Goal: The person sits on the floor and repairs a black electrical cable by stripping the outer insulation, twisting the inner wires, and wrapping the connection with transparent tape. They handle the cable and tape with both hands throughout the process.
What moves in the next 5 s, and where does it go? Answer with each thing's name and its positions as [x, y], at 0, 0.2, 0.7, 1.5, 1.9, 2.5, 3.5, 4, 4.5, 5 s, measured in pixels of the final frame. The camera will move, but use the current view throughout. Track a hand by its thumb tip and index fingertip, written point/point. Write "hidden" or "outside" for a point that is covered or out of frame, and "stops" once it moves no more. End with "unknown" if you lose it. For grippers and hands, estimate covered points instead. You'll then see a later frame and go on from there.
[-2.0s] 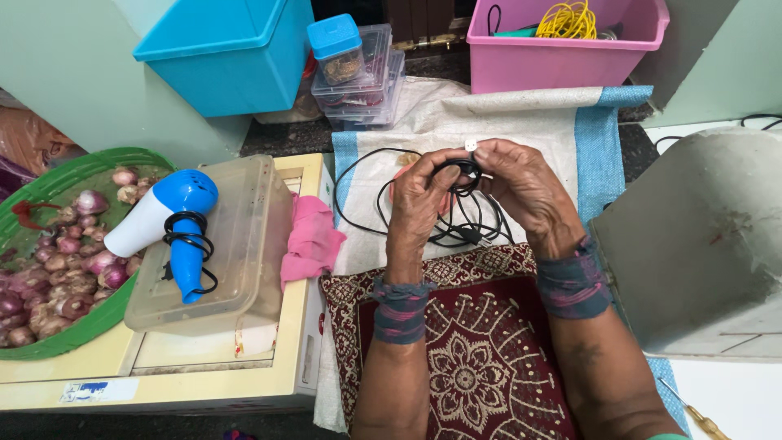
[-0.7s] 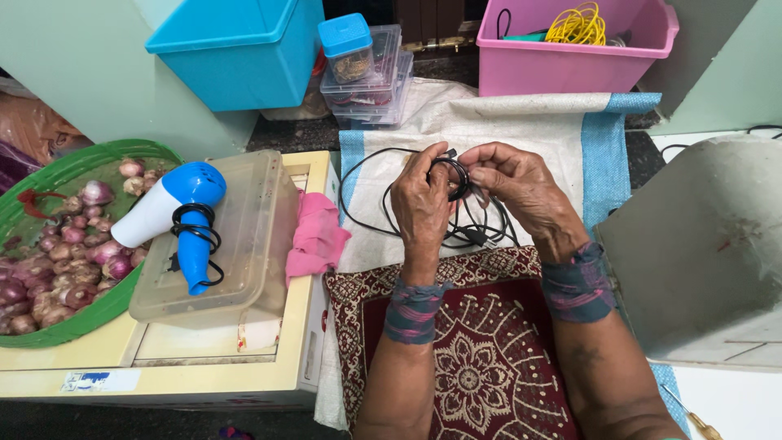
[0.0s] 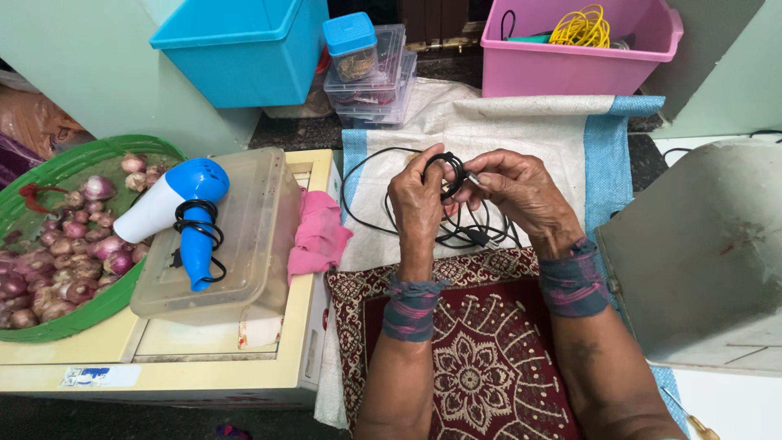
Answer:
small coiled black USB cable: [447, 175] [450, 175] [457, 173] [468, 168] [473, 167] [469, 175] [457, 179] [468, 172] [469, 168] [498, 161]
left hand: [438, 162]/[441, 145] [437, 161]/[439, 144] [448, 167]/[448, 147] [442, 160]/[447, 148] [442, 161]/[447, 154] [450, 164]/[455, 159] [440, 174]/[450, 173] [459, 167]/[453, 153] [453, 163]/[457, 149] [446, 160]/[449, 149]
right hand: [485, 178]/[471, 168] [482, 182]/[471, 173] [472, 179]/[471, 156] [482, 166]/[484, 156] [486, 167]/[488, 157] [481, 170]/[481, 161] [469, 176]/[474, 164] [484, 163]/[483, 157] [493, 151]/[480, 144] [522, 151]/[515, 147]

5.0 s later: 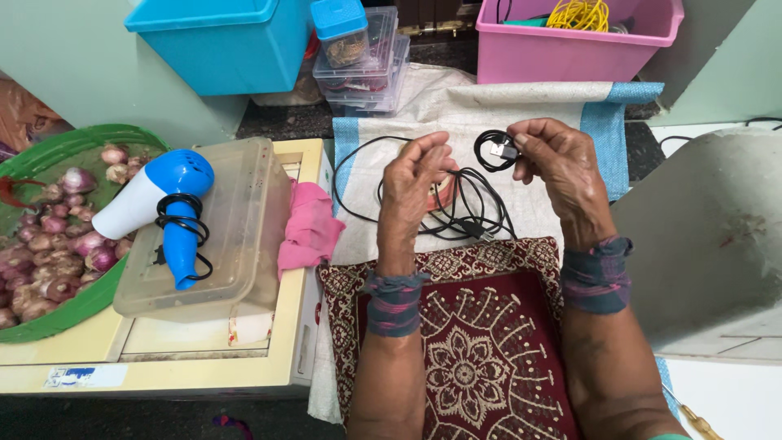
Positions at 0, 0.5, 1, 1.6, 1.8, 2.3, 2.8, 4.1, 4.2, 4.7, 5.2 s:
small coiled black USB cable: [496, 150] [514, 163] stops
round pink extension reel with black cord: [431, 186] [431, 186] [418, 179] [445, 192] [455, 199] [439, 182] [442, 184] [438, 189] [446, 205] [421, 201] [429, 209]
left hand: [441, 149]/[444, 137] [373, 139]/[377, 128] [344, 143]/[351, 134] [381, 141]/[383, 130] [396, 151]/[394, 142] [421, 191]/[418, 188] [500, 157]/[502, 123] [418, 192]/[404, 193] [420, 202]/[411, 208] [400, 199]/[377, 199] [407, 200]/[395, 216]
right hand: [520, 140]/[513, 136] [524, 153]/[523, 148] [465, 222]/[472, 214] [774, 139]/[755, 132] [665, 165]/[654, 156] [752, 174]/[748, 148] [504, 213]/[494, 163] [757, 143]/[727, 133] [702, 138]/[681, 139] [513, 183]/[528, 171] [456, 187]/[466, 177]

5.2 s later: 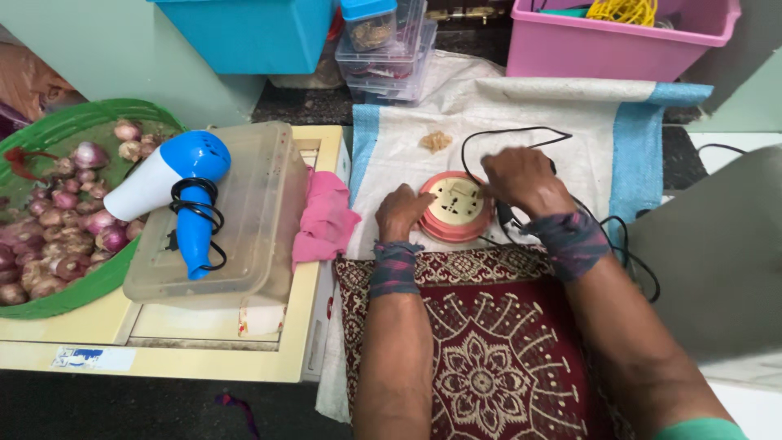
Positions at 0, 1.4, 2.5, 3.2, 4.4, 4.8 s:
round pink extension reel with black cord: [455, 205] [496, 211] stops
translucent beige strip of tape: [435, 142] [506, 143] [491, 169] [503, 168] [504, 208] [503, 192]
left hand: [433, 195]/[418, 210] [483, 149]/[503, 127] [493, 185]/[482, 158] [504, 189]/[499, 160] [490, 208]/[504, 188] [491, 202]/[493, 177]
right hand: [487, 185]/[498, 174] [535, 149]/[536, 126] [507, 191]/[518, 150] [519, 183]/[527, 155] [531, 212]/[525, 206] [548, 183]/[537, 187]

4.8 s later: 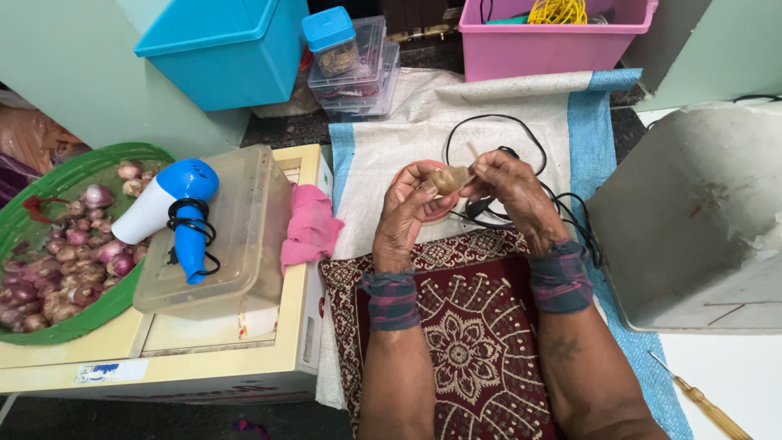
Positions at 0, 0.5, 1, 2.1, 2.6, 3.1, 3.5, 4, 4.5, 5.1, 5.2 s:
translucent beige strip of tape: [448, 180] [451, 172] [460, 167] [550, 168] [414, 170] [525, 162] [532, 188] [513, 174] [490, 151] [459, 215] [463, 214]
left hand: [434, 187]/[434, 167] [425, 170]/[430, 172] [389, 171]/[395, 175] [527, 235]/[532, 189] [322, 181]/[332, 167] [430, 184]/[429, 184] [466, 202]/[472, 200] [495, 210]/[506, 215] [462, 177]/[471, 187] [420, 172]/[453, 174] [423, 174]/[455, 178]
right hand: [480, 165]/[474, 170] [539, 132]/[526, 138] [599, 125]/[585, 128] [629, 145]/[599, 151] [486, 194]/[487, 191] [555, 134]/[544, 132] [614, 112]/[586, 120] [575, 117]/[539, 125] [540, 130]/[521, 138] [480, 155]/[481, 186] [479, 155]/[493, 188]

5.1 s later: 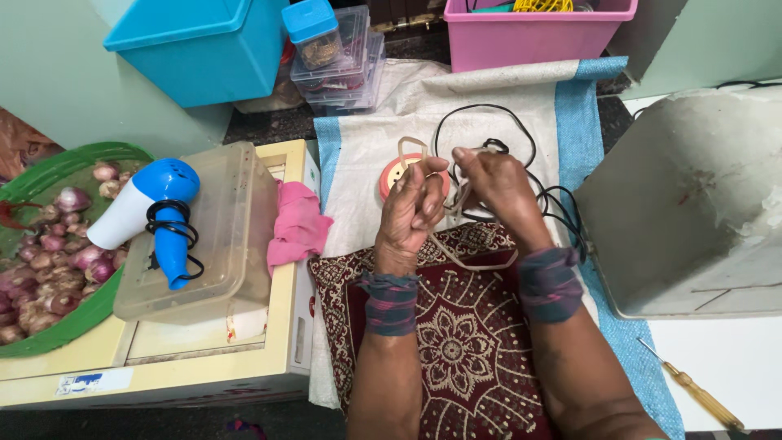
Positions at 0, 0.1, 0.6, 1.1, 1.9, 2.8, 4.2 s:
translucent beige strip of tape: [450, 210] [453, 209] [509, 162] [565, 165] [511, 139] [473, 145] [514, 148]
left hand: [409, 166]/[442, 168] [412, 168]/[445, 172] [437, 187]/[451, 189] [351, 167]/[360, 160] [396, 167]/[413, 169] [425, 174]/[442, 182] [405, 158]/[412, 152]
right hand: [470, 148]/[471, 180] [468, 148]/[483, 182] [617, 108]/[590, 120] [770, 123]/[716, 125] [603, 107]/[567, 121] [493, 139]/[491, 145] [433, 172]/[433, 157]

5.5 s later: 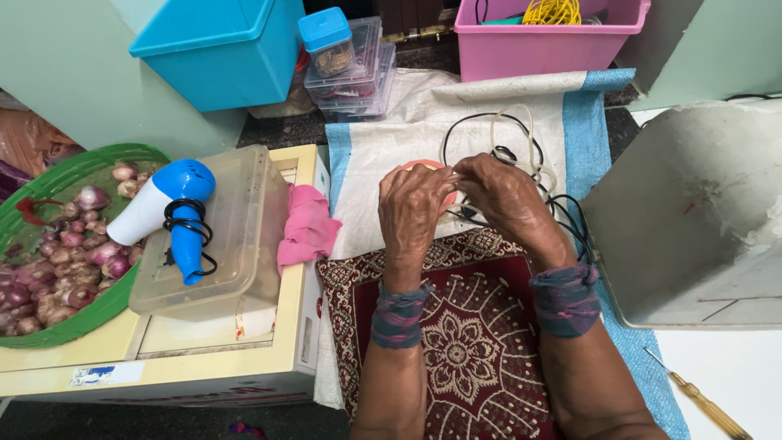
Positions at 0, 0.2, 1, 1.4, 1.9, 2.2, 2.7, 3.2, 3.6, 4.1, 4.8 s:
translucent beige strip of tape: [519, 141] [519, 141] [506, 148] [507, 150] [513, 149] [511, 148] [464, 165] [486, 166] [484, 165] [464, 200] [467, 163]
left hand: [452, 192]/[447, 172] [453, 188]/[447, 170] [421, 167]/[432, 166] [422, 173]/[436, 157] [447, 186]/[451, 158] [453, 192]/[461, 170] [425, 173]/[429, 166] [424, 167]/[442, 171] [429, 171]/[442, 168] [454, 186]/[467, 192] [431, 174]/[443, 169]
right hand: [459, 184]/[462, 172] [467, 177]/[467, 168] [454, 168]/[452, 162] [444, 181]/[433, 180] [463, 186]/[471, 197] [466, 185]/[472, 198] [464, 173]/[456, 175] [443, 189]/[438, 204] [454, 194]/[458, 178] [460, 195]/[456, 177] [445, 177]/[448, 182]

